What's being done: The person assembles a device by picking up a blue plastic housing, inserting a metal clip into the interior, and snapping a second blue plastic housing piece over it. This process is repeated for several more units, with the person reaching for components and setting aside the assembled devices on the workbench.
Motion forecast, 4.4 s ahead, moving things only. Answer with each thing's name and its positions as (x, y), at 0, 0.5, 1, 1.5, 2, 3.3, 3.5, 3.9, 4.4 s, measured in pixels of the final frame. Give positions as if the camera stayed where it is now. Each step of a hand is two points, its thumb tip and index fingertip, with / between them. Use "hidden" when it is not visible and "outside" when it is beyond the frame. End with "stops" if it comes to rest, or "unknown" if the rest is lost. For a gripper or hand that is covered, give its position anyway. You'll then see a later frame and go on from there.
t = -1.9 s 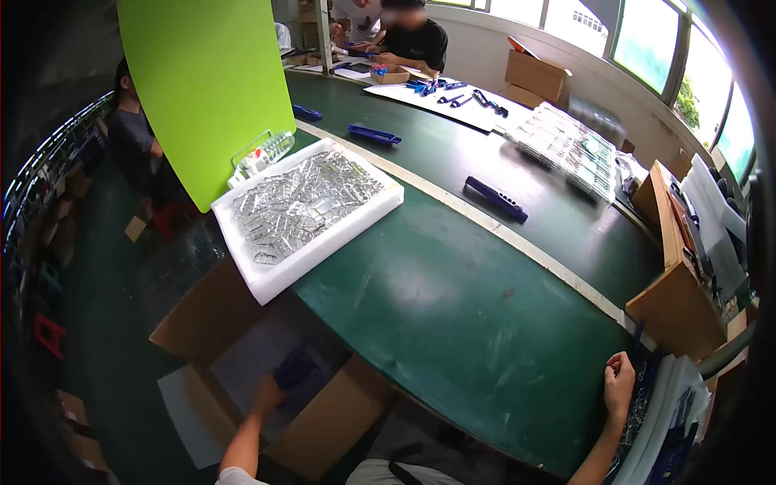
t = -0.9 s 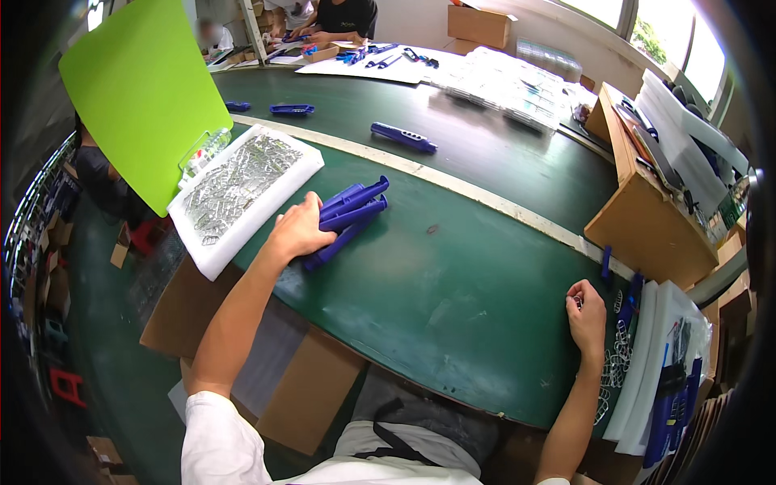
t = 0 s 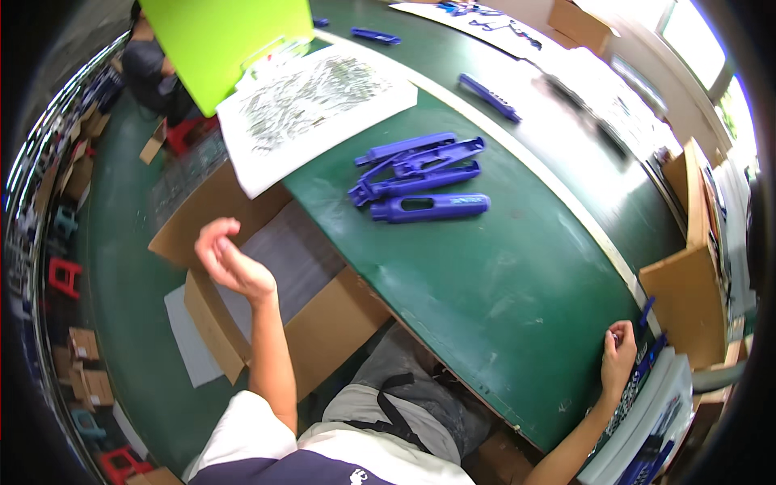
blue plastic housing: hidden hidden hidden hidden (303, 336) (549, 236) (552, 261) (572, 286) (569, 282)
oval metal clip: hidden hidden hidden hidden (611, 341) (595, 297) (595, 295) (593, 302) (596, 309)
left hand: (228, 233)/(231, 223) (359, 268)/(362, 258) (356, 265)/(358, 254) (346, 254)/(348, 244) (283, 344)/(282, 331) (568, 236)/(557, 238) (567, 267)/(570, 268) (574, 290)/(593, 279) (564, 287)/(581, 269)
right hand: (610, 332)/(613, 332) (616, 337)/(619, 339) (612, 340)/(615, 339) (605, 340)/(609, 339) (601, 340)/(611, 336) (609, 284)/(601, 283) (592, 285)/(586, 281) (588, 296)/(586, 286) (603, 302)/(606, 291)

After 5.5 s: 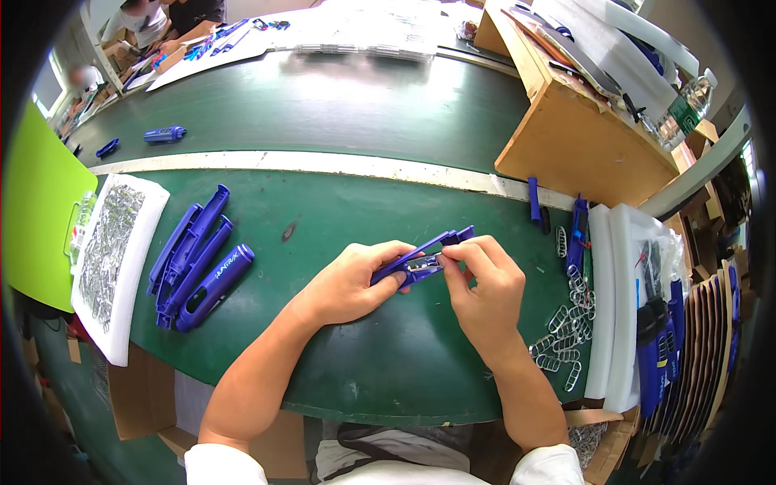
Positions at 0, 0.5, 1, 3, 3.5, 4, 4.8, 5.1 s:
blue plastic housing: (410, 263) (405, 264) (414, 265) (420, 271) (408, 270) (396, 276) (391, 287) (391, 290)
oval metal clip: (423, 263) (419, 265) (421, 268) hidden hidden (409, 258) (404, 273) (407, 277)
left hand: (403, 277)/(420, 256) (401, 268)/(405, 271) (400, 278)/(410, 268) (412, 272)/(405, 270) (406, 264)/(400, 259) (408, 255)/(400, 260) (379, 251)/(412, 265) (389, 251)/(415, 269)
right hand: (442, 257)/(447, 254) (432, 260)/(435, 253) (436, 257)/(440, 258) (423, 265)/(420, 266) (416, 259)/(412, 255) (405, 266)/(425, 242) (420, 265)/(421, 258) (424, 264)/(424, 260)

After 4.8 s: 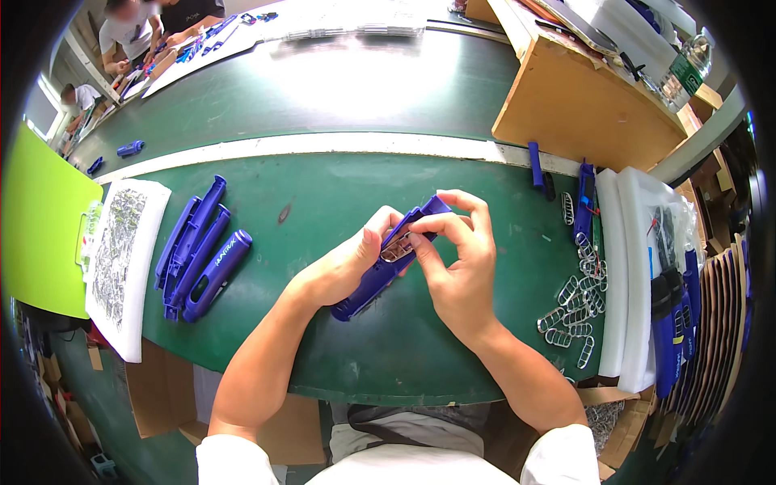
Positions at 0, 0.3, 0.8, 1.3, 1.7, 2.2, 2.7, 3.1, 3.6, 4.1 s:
blue plastic housing: (386, 261) (386, 264) (385, 266) (390, 267) (397, 267) (404, 266) (407, 267) (398, 261) (401, 257) (410, 240)
left hand: (365, 222)/(409, 239) (377, 223)/(413, 242) (419, 258)/(415, 241) (416, 257)/(414, 254) (415, 261)/(429, 237) (415, 265)/(430, 244) (413, 265)/(417, 252) (414, 257)/(418, 248) (416, 250)/(430, 226) (413, 239)/(402, 242)
right hand: (416, 237)/(416, 230) (421, 235)/(420, 232) (421, 239)/(419, 239) (424, 242)/(423, 237) (418, 251)/(416, 226) (414, 252)/(425, 239) (419, 249)/(432, 240) (405, 246)/(417, 226) (411, 233)/(413, 219) (424, 222)/(430, 208)

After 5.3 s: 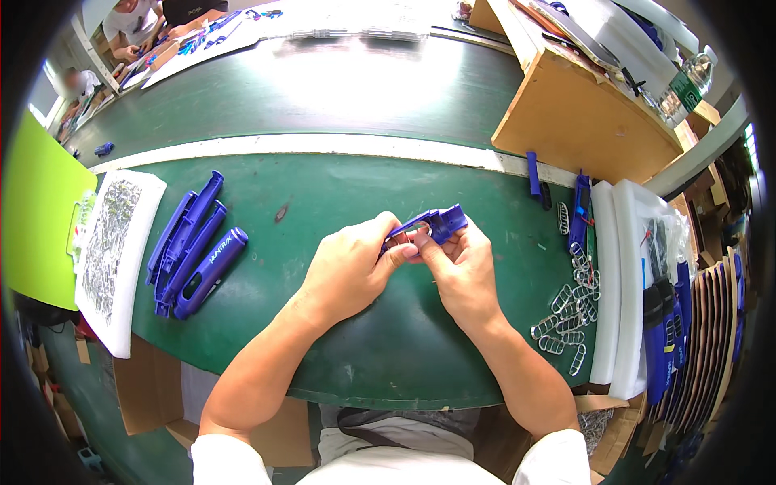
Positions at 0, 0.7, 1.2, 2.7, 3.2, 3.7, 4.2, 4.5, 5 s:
blue plastic housing: (400, 240) (404, 247) (402, 252) (402, 213) (409, 217) (374, 102) (361, 99) stops
oval metal clip: (412, 238) hidden hidden (439, 220) (448, 231) (390, 97) (378, 92) stops
blue plastic housing: (211, 272) (211, 272) (211, 272) (211, 272) (211, 272) (211, 272) (211, 272) (206, 286) (253, 246)
oval metal clip: hidden hidden hidden hidden hidden hidden (538, 318) (527, 310) (526, 301)
left hand: (410, 242)/(389, 244) (415, 240)/(394, 245) (407, 250)/(386, 251) (362, 226)/(356, 191) (352, 167)/(339, 186) (328, 81)/(318, 105) (261, 124)/(256, 116) (230, 272)/(212, 251) (309, 210)/(266, 157)
right hand: (416, 232)/(418, 225) (418, 233)/(420, 228) (419, 244)/(427, 235) (426, 235)/(455, 204) (424, 236)/(456, 203) (576, 275)/(587, 269) (535, 321)/(539, 311) (526, 317)/(535, 307) (522, 301)/(529, 290)

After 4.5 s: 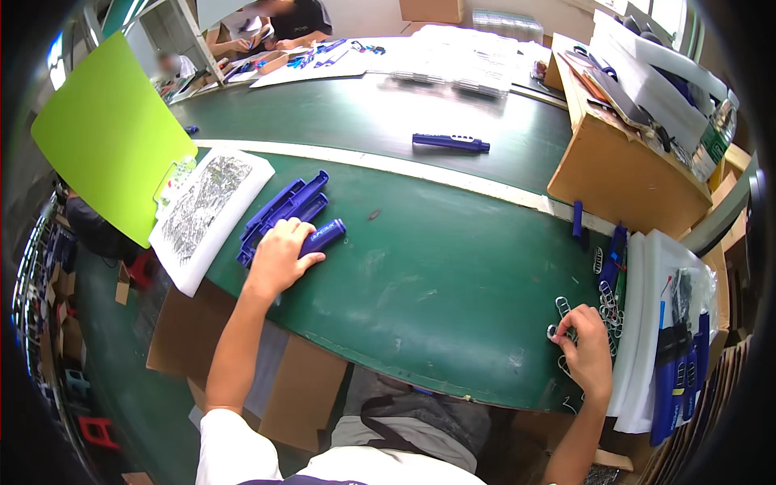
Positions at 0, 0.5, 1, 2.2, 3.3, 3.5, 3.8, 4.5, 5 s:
blue plastic housing: (314, 242) (391, 197) (474, 233) (479, 247) (478, 253) (476, 257) (473, 265) (476, 270) (468, 268)
oval metal clip: (555, 332) (555, 321) (490, 246) (487, 257) (485, 267) (481, 270) (472, 279) (471, 282) hidden
left hand: (320, 251)/(310, 230) (408, 206)/(385, 164) (449, 217)/(441, 213) (451, 260)/(461, 254) (471, 269)/(462, 262) (466, 267)/(458, 262) (462, 276)/(467, 265) (459, 275)/(464, 269) (464, 282)/(463, 273)
right hand: (554, 340)/(562, 330) (553, 321)/(559, 311) (499, 245)/(498, 237) (499, 251)/(502, 253) (501, 255)/(516, 250) (490, 263)/(501, 245) (483, 276)/(487, 266) (485, 276)/(487, 270) (481, 279)/(480, 269)

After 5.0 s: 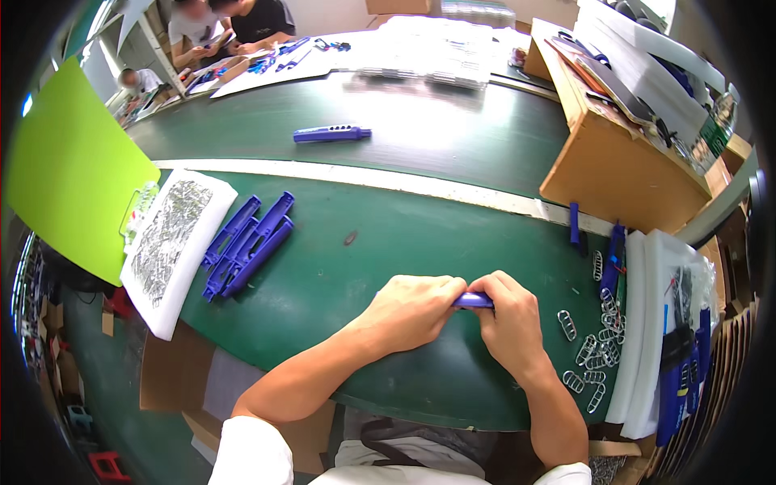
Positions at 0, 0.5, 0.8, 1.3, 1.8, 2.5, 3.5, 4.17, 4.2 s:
blue plastic housing: (461, 299) (461, 295) (456, 297) (465, 295) (454, 285) (432, 289) (431, 248) (429, 143) (429, 143)
oval metal clip: hidden hidden hidden hidden (454, 290) (451, 297) (437, 254) hidden hidden
oval metal clip: (566, 325) (566, 325) (566, 325) (566, 325) (566, 325) (566, 325) (551, 301) (516, 284) (517, 285)
left hand: (455, 305)/(453, 295) (453, 298)/(453, 289) (446, 297)/(446, 287) (458, 299)/(458, 294) (445, 285)/(447, 275) (412, 286)/(412, 276) (417, 238)/(419, 233) (401, 143)/(388, 117) (401, 146)/(390, 116)
right hand: (474, 301)/(473, 291) (470, 295)/(472, 286) (468, 298)/(464, 285) (483, 296)/(484, 287) (469, 290)/(473, 280) (464, 291)/(468, 287) (552, 304)/(562, 293) (508, 290)/(518, 275) (509, 290)/(519, 275)

